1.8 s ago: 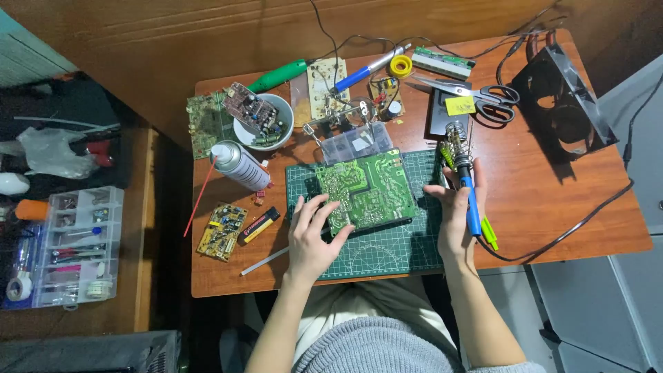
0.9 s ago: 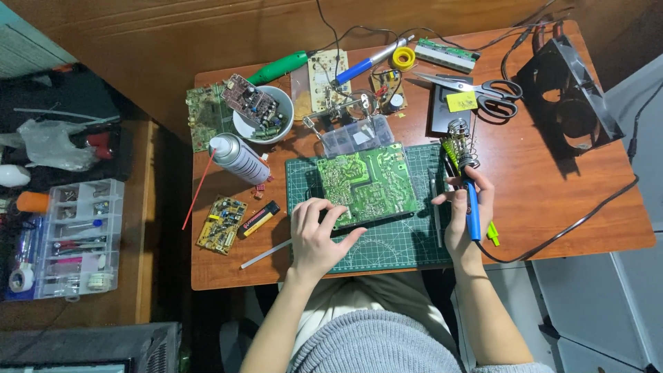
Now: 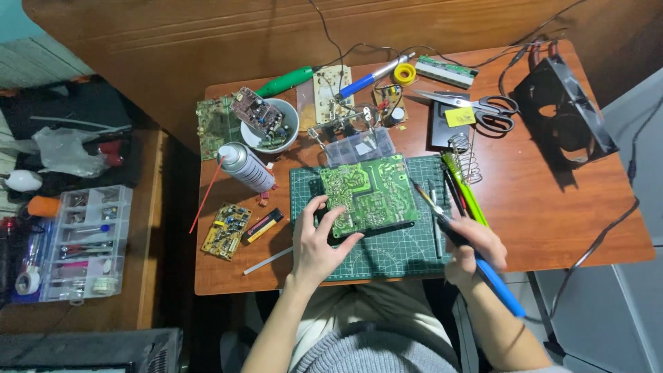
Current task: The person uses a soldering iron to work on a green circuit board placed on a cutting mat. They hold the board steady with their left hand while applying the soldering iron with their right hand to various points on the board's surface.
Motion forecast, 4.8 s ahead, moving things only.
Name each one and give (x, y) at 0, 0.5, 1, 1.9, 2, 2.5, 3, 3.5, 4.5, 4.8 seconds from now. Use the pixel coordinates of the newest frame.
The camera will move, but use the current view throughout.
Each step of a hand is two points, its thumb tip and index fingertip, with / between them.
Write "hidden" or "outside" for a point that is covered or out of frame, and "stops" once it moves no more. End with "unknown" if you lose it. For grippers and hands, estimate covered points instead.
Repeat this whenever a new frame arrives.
blue-handled soldering iron with black cord: (469, 252) (431, 204) (437, 206) (434, 220) (434, 221) (423, 219) (419, 217) (429, 214) (426, 221) (420, 225)
large green circuit board with black edge: (369, 196) (365, 196) (370, 191) (368, 183) stops
left hand: (359, 232)/(343, 211) (356, 245)/(344, 182) (358, 240)/(346, 170) (361, 230)/(346, 167) (361, 229)/(348, 167) (359, 231)/(346, 170) (361, 231)/(345, 167) (360, 231)/(348, 167) (361, 232)/(350, 172) (362, 232)/(350, 173)
right hand: (467, 251)/(453, 222) (412, 191)/(402, 179) (425, 197)/(414, 191) (413, 201)/(411, 216) (410, 202)/(413, 218) (404, 207)/(412, 212) (398, 203)/(415, 216) (408, 200)/(418, 212) (405, 205)/(416, 219) (399, 210)/(408, 223)

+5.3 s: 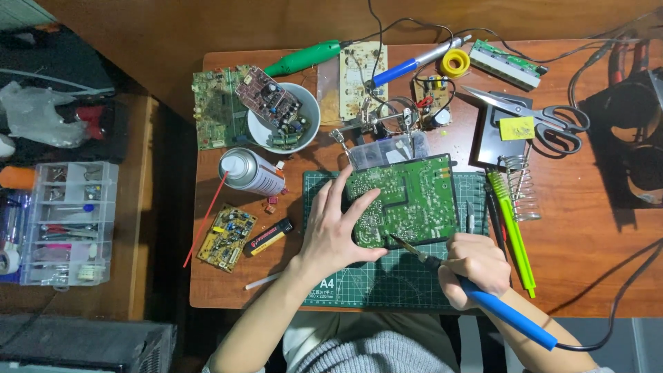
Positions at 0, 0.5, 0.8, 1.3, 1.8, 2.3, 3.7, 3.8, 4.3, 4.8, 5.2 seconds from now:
blue-handled soldering iron with black cord: (467, 288) (461, 292) (462, 293) (454, 297) (457, 298) (460, 297) (469, 282) (469, 282) (466, 283) stops
right hand: (444, 260)/(452, 278) (436, 268)/(445, 280) (435, 273)/(444, 281) (428, 273)/(435, 280) (433, 272)/(439, 281) (434, 272)/(442, 278) (446, 255)/(453, 271) (446, 254)/(455, 270) (441, 259)/(444, 271) (440, 265)/(448, 278) (443, 262)/(450, 275)

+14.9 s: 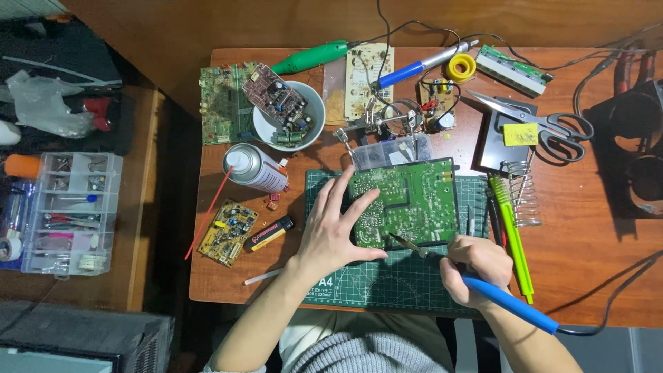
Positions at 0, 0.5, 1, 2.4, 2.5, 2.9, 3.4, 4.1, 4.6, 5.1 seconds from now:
blue-handled soldering iron with black cord: (468, 282) (472, 281) (470, 279) (468, 277) (470, 278) (468, 279) (469, 279) (461, 293) (458, 300) (456, 303)
left hand: (382, 257)/(377, 192) (381, 259)/(378, 194) (381, 257)/(381, 200) (382, 259)/(375, 192) (381, 259)/(376, 192) (381, 258)/(376, 192) (381, 257)/(377, 195) (383, 257)/(379, 199) stops
right hand: (443, 258)/(456, 272) (447, 259)/(457, 270) (446, 256)/(454, 269) (446, 254)/(453, 267) (447, 256)/(454, 265) (444, 256)/(453, 267) (444, 257)/(451, 266) (440, 265)/(446, 280) (432, 288)/(441, 286) (430, 283)/(438, 287)

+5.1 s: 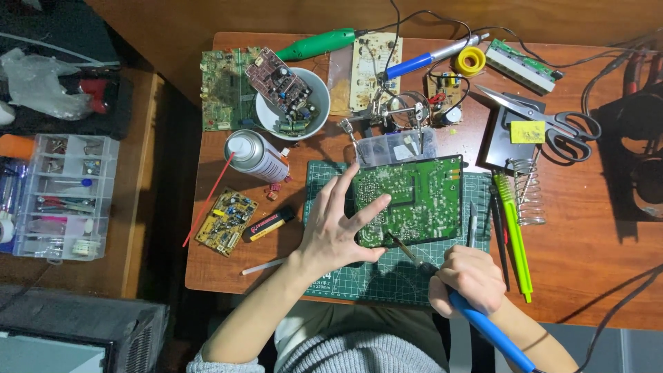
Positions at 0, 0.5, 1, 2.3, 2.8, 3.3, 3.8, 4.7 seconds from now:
blue-handled soldering iron with black cord: (458, 299) (456, 298) (455, 296) (470, 292) (487, 288) (472, 287) (479, 267) (478, 262)
left hand: (384, 251)/(384, 198) (382, 251)/(382, 191) (381, 251)/(379, 186) (378, 250)/(380, 186) (383, 254)/(379, 184) (382, 255)/(382, 186) (393, 252)/(377, 190) (373, 210)/(366, 194)
right hand: (433, 279)/(439, 283) (430, 274)/(439, 283) (432, 273)/(439, 281) (448, 269)/(452, 277) (465, 262)/(470, 273) (453, 265)/(455, 274) (451, 239)/(457, 251) (456, 235)/(467, 252)

